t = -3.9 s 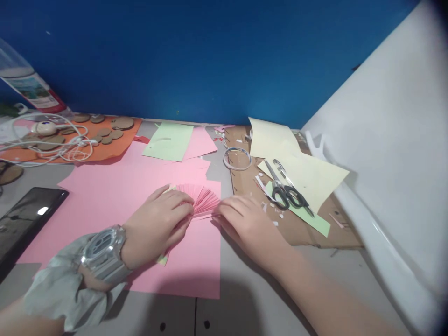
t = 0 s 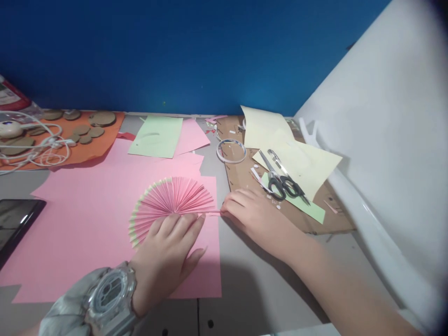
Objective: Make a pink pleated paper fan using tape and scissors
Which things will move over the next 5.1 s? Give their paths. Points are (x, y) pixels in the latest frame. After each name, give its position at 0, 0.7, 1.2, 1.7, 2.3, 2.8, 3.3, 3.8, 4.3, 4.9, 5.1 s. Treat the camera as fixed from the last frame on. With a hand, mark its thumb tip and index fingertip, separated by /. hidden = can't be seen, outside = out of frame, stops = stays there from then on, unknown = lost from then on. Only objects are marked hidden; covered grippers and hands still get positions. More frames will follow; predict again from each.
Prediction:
pink pleated paper fan: (171, 202) (156, 204) (162, 195) (151, 188) (145, 189) (145, 185) (147, 189) (147, 188) (146, 188) stops
left hand: (200, 243)/(204, 217) (184, 246)/(191, 224) (167, 228)/(169, 218) (208, 210)/(204, 213) (200, 207)/(197, 211) (200, 206)/(204, 209) (208, 210)/(205, 214) (208, 212)/(205, 214) (208, 210)/(205, 213) (206, 210)/(202, 212) (205, 212)/(204, 212)
right hand: (231, 213)/(227, 217) (225, 213)/(224, 219) (221, 214)/(224, 221) (221, 212)/(220, 217) (217, 211)/(217, 208) (217, 211)/(219, 215) (220, 212)/(219, 215) (222, 217)/(219, 217) (223, 216)/(222, 217) (221, 212)/(222, 216) (220, 215)/(218, 216)

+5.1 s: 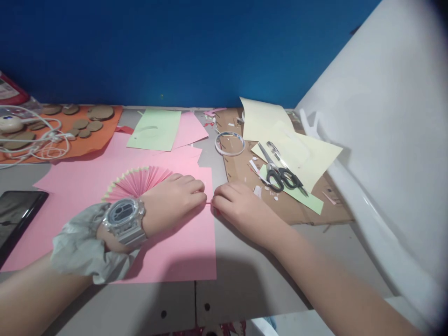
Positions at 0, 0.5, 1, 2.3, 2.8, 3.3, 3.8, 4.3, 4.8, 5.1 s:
pink pleated paper fan: (141, 182) (159, 189) (141, 193) (147, 189) (146, 188) stops
left hand: (201, 203)/(201, 204) (152, 209)/(163, 197) (125, 222)/(118, 187) (138, 211)/(146, 208) (137, 210)/(145, 207) (139, 209)/(145, 207) (140, 208)/(145, 205) (139, 210)/(146, 202) (145, 209)/(153, 202) (149, 209)/(158, 201)
right hand: (217, 206)/(215, 207) (218, 207)/(216, 211) (219, 207)/(216, 211) (222, 203)/(216, 206) (182, 201)/(179, 202) stops

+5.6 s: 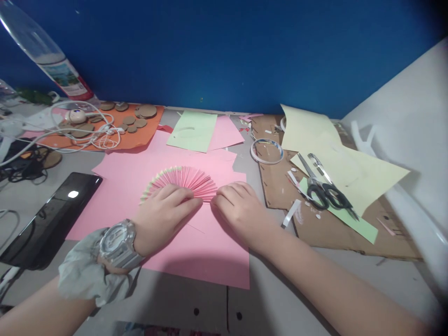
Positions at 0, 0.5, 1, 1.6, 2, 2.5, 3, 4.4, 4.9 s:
pink pleated paper fan: (181, 182) (179, 182) (182, 182) (175, 188) stops
left hand: (193, 209)/(200, 202) (195, 207)/(202, 200) (186, 205)/(193, 202) (198, 234)/(192, 205) (200, 234)/(191, 205) (200, 234)/(192, 204) (200, 233)/(192, 203) (194, 236)/(184, 207) (207, 235)/(202, 203)
right hand: (219, 205)/(215, 205) (219, 205)/(212, 203) (217, 206)/(213, 205) (216, 211)/(213, 211) (216, 211)/(213, 211) (217, 212)/(214, 210) (224, 220)/(213, 208) (227, 225)/(214, 206) (226, 225)/(213, 205)

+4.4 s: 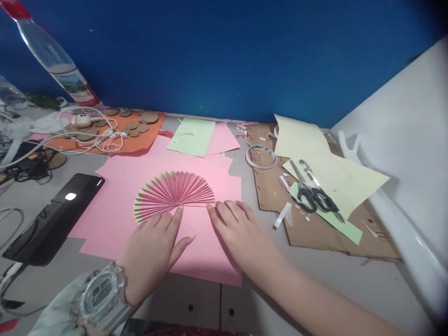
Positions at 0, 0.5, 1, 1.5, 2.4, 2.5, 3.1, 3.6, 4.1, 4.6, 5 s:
left hand: (191, 236)/(182, 208) (203, 235)/(199, 205) (190, 233)/(184, 206) (186, 235)/(180, 207) (207, 237)/(201, 203) (207, 236)/(201, 203) (205, 237)/(201, 205) (206, 237)/(201, 205) (219, 233)/(219, 203) (220, 211)/(221, 201) (222, 202)/(217, 200)
right hand: (222, 225)/(210, 207) (221, 225)/(210, 207) (223, 224)/(210, 206) (223, 225)/(210, 206) (224, 204)/(223, 206) (224, 203)/(223, 205) (230, 213)/(224, 209) (239, 220)/(223, 206) (245, 211)/(223, 207) (236, 211)/(236, 203) (242, 210)/(239, 190)

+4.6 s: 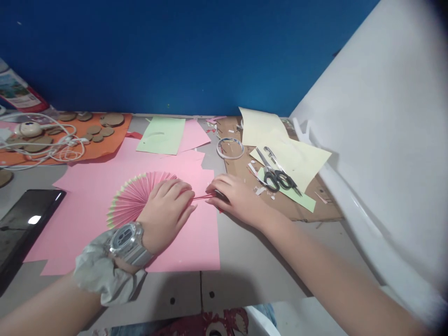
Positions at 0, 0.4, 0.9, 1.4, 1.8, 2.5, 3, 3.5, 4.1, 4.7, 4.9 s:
pink pleated paper fan: (146, 191) (142, 188) (149, 184) (155, 189) (154, 190) (154, 188) (151, 187) (185, 174) (189, 171) stops
left hand: (193, 204)/(195, 195) (194, 196)/(190, 195) (198, 190)/(192, 195) (211, 198)/(211, 193) (209, 191)/(210, 198) (206, 193)/(206, 203) (206, 195)/(206, 204) (191, 198)/(192, 162) (190, 192)/(191, 166) (184, 183)/(191, 168) (185, 183)/(191, 167)
right hand: (208, 201)/(209, 194) (212, 200)/(208, 181) (211, 198)/(209, 184) (217, 186)/(218, 189) (216, 185)/(219, 190) (215, 185)/(211, 198) (213, 190)/(212, 201) (232, 172)/(231, 181) (216, 190)/(208, 186) (216, 191)/(212, 186) (221, 195)/(218, 187)

